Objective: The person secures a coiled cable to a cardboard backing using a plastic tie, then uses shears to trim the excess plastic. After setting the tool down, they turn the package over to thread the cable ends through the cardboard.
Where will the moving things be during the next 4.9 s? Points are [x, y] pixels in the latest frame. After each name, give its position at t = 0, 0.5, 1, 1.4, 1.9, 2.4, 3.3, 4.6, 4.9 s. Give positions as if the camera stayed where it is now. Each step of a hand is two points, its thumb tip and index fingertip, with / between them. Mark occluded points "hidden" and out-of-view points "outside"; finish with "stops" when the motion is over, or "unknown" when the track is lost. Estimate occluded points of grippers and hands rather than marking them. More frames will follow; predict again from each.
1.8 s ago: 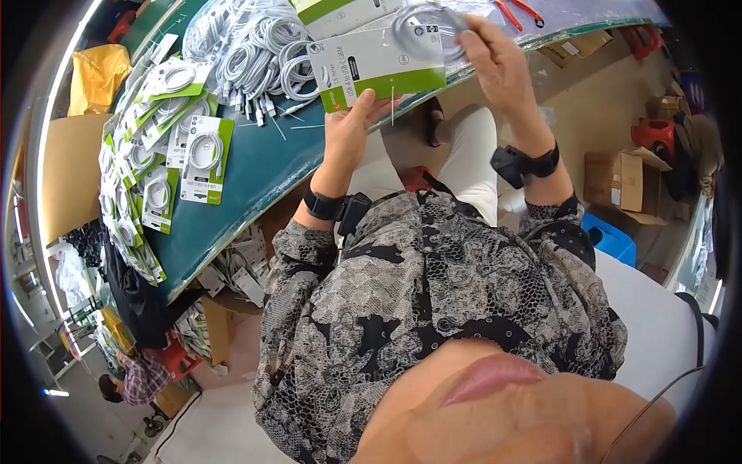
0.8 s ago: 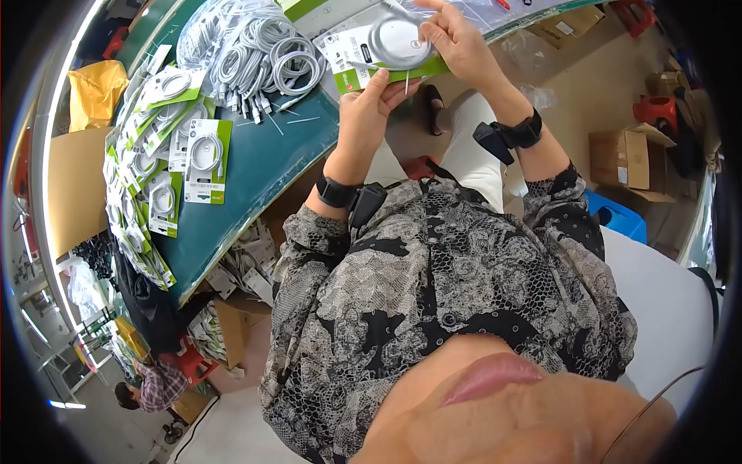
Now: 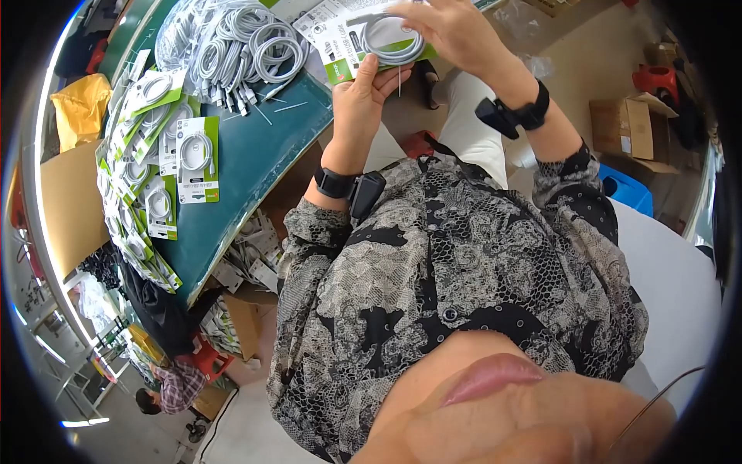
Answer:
white and green cardboard backing card: [377, 42] [381, 40] [378, 33] [434, 49] [450, 64] [443, 68] [395, 59] [358, 36] [354, 35]
coiled white USB cable: [392, 37] [393, 30] [405, 21] [464, 42] hidden hidden [430, 40] [387, 34] [388, 33]
white plastic zip tie: [400, 80] [405, 70] [409, 50] [413, 31] [428, 27] [436, 11] [411, 12] [388, 41] [383, 43]
left hand: [367, 55]/[383, 48] [374, 56]/[389, 49] [383, 57]/[391, 44] [411, 69]/[400, 49] [431, 80]/[419, 52] [424, 87]/[412, 57] [400, 69]/[387, 50] [373, 59]/[370, 43] [369, 59]/[364, 43]
right hand: [406, 22]/[399, 11] [415, 43]/[409, 42] [428, 60]/[421, 54] [451, 62]/[442, 56] [454, 69]/[443, 60] [469, 84]/[453, 73] [450, 68]/[436, 63] [400, 48]/[399, 42] [405, 49]/[396, 42]

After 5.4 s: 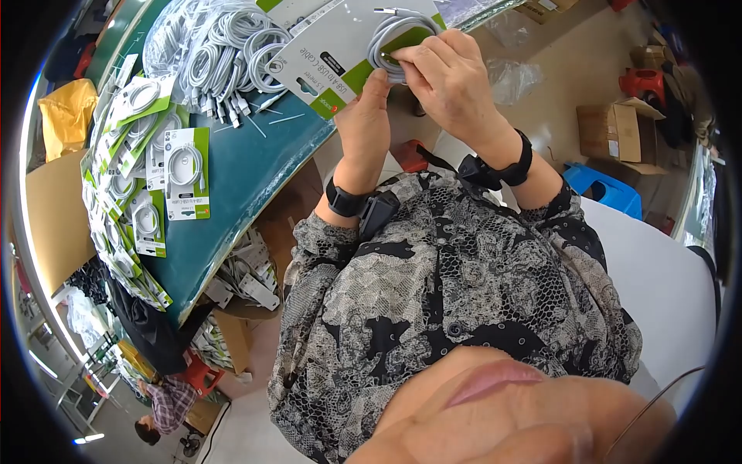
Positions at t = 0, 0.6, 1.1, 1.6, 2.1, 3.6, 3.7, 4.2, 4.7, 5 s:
white and green cardboard backing card: [354, 49] [358, 48] [386, 54] [395, 57] [393, 60] [364, 63] [362, 65] [363, 59] [370, 62] [371, 64]
coiled white USB cable: [403, 46] [400, 44] [420, 68] [434, 79] [429, 80] [390, 58] [392, 60] [374, 50] [383, 57] [384, 57]
white plastic zip tie: [387, 56] [401, 100] [411, 137] [419, 146] [416, 143] [412, 140] [411, 135] [411, 110] [422, 127] [435, 140]
left hand: [377, 73]/[370, 56] [373, 75]/[375, 62] [381, 86]/[385, 70] [391, 95]/[392, 76] [391, 98]/[392, 77] [374, 92]/[377, 80] [374, 91]/[377, 79] [362, 79]/[368, 67] [373, 92]/[382, 80] [382, 91]/[389, 76]
right hand: [413, 60]/[404, 53] [391, 73]/[388, 56] [436, 61]/[421, 40] [470, 96]/[412, 54] [450, 83]/[410, 61] [419, 104]/[401, 103] [420, 104]/[407, 103] [439, 92]/[424, 91] [414, 86]/[396, 85] [414, 83]/[400, 81]

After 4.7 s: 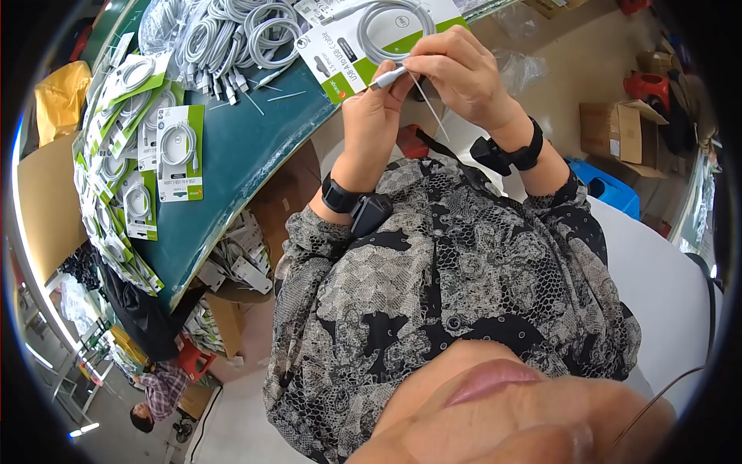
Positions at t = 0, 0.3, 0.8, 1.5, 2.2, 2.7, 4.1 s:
white and green cardboard backing card: [380, 39] [381, 40] [377, 35] [372, 40] [361, 43] [361, 44] [377, 45]
white plastic zip tie: [431, 109] [445, 124] [430, 119] [420, 63] [409, 63] [405, 64] [400, 73]
left hand: [382, 70]/[392, 59] [392, 69]/[400, 54] [381, 64]/[392, 53] [391, 63]/[388, 45] [387, 62]/[376, 44] [388, 66]/[379, 49] [373, 73]/[381, 57]
right hand: [427, 66]/[410, 63] [427, 63]/[413, 59] [434, 80]/[421, 75] [428, 60]/[428, 43] [433, 64]/[421, 48] [429, 64]/[417, 50] [467, 45]/[464, 32]

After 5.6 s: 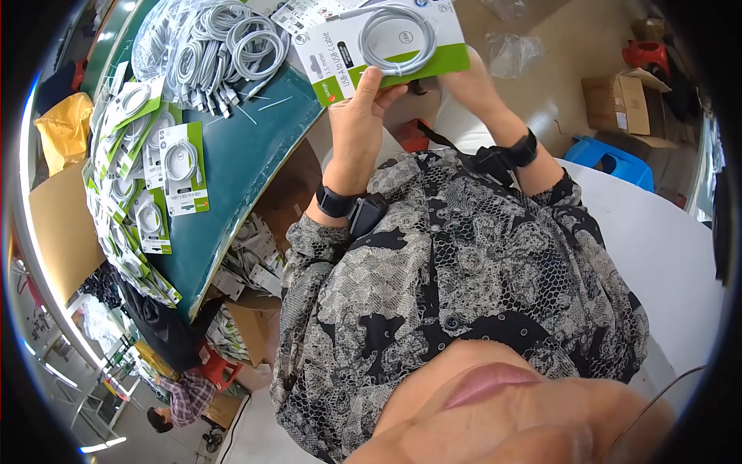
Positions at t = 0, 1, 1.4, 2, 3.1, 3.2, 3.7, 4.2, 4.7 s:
white and green cardboard backing card: [380, 49] [381, 65] [399, 63] [406, 51] [416, 57] [407, 58] [420, 64] [425, 59] [399, 40]
coiled white USB cable: [397, 42] [410, 58] [414, 55] [422, 53] [419, 49] [412, 48] [430, 59] [434, 56] [397, 46]
white plastic zip tie: [397, 70] hidden hidden [408, 75] [404, 75] [401, 73] [416, 87] hidden hidden
left hand: [373, 71]/[372, 56] [399, 84]/[392, 69] [398, 81]/[397, 68] [400, 77]/[401, 67] [377, 58]/[394, 57] [377, 65]/[392, 64] [394, 80]/[411, 83] [374, 37]/[380, 42] [398, 63]/[397, 48]
right hand: [425, 76]/[418, 58] [430, 58]/[453, 6] [464, 34]/[452, 13] [433, 86]/[425, 72] [414, 110]/[406, 99] [421, 96]/[414, 84] [460, 60]/[460, 40] [444, 73]/[436, 63] [414, 72]/[418, 66]

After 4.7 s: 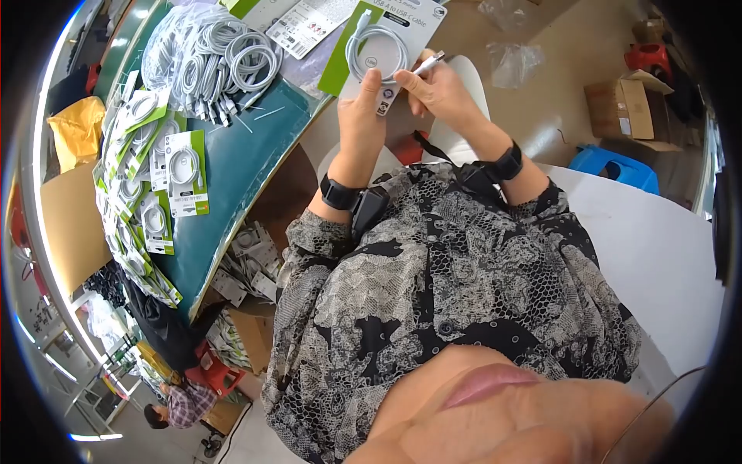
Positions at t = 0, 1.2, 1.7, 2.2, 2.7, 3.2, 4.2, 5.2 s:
white and green cardboard backing card: [380, 49] [392, 64] [397, 69] [395, 67] [401, 73] [390, 63] [449, 94] [382, 57]
coiled white USB cable: [378, 55] [393, 69] [397, 74] [406, 66] [416, 69] [384, 58] [430, 94] [367, 64]
left hand: [377, 71]/[379, 57] [380, 85]/[384, 68] [381, 86]/[387, 73] [391, 97]/[393, 83] [397, 103]/[403, 82] [375, 80]/[377, 67] [411, 109]/[422, 101] [360, 89]/[361, 71]
right hand: [394, 79]/[401, 73] [431, 91]/[408, 92] [432, 106]/[406, 100] [434, 90]/[430, 48] [436, 100]/[406, 48] [438, 86]/[436, 68] [459, 114]/[447, 101] [478, 28]/[476, 26]

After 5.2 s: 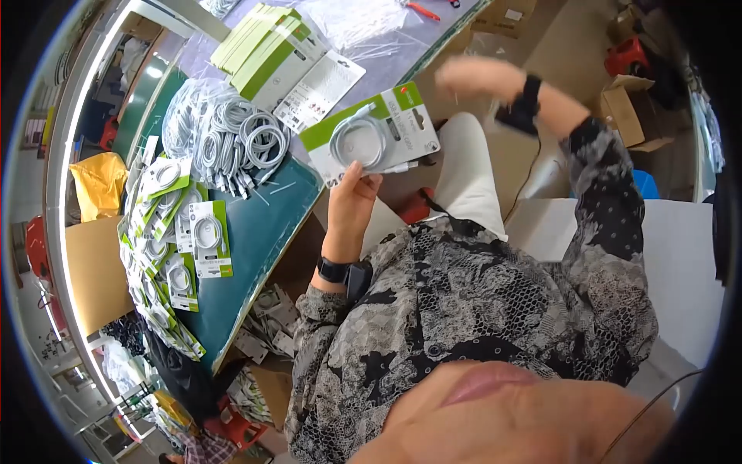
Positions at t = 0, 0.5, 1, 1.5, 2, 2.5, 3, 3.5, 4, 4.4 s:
white and green cardboard backing card: [370, 135] [362, 135] [353, 135] [336, 140] [321, 89] [323, 83] [315, 90] [312, 88] [318, 91] [324, 95]
coiled white USB cable: [358, 143] [350, 141] [346, 143] [334, 146] [306, 97] [318, 83] hidden hidden hidden hidden
white plastic zip tie: hidden hidden hidden hidden [386, 75] [354, 109] [344, 109] [342, 107] [343, 102] [349, 102]
left hand: [354, 165]/[354, 149] [348, 163]/[346, 151] [340, 162]/[340, 152] [332, 167]/[327, 155] [294, 122]/[311, 115] [301, 108]/[321, 110] [310, 110]/[316, 116] [317, 109]/[319, 117] [321, 112]/[323, 119] [328, 113]/[326, 121]
right hand: [451, 88]/[449, 87] [419, 20]/[419, 16] [386, 33]/[391, 30] [374, 40]/[375, 38] [376, 83]/[372, 78] [382, 107]/[378, 102] [370, 103]/[373, 103] [370, 107]/[373, 105] [367, 98]/[370, 96] [367, 100]/[367, 97]

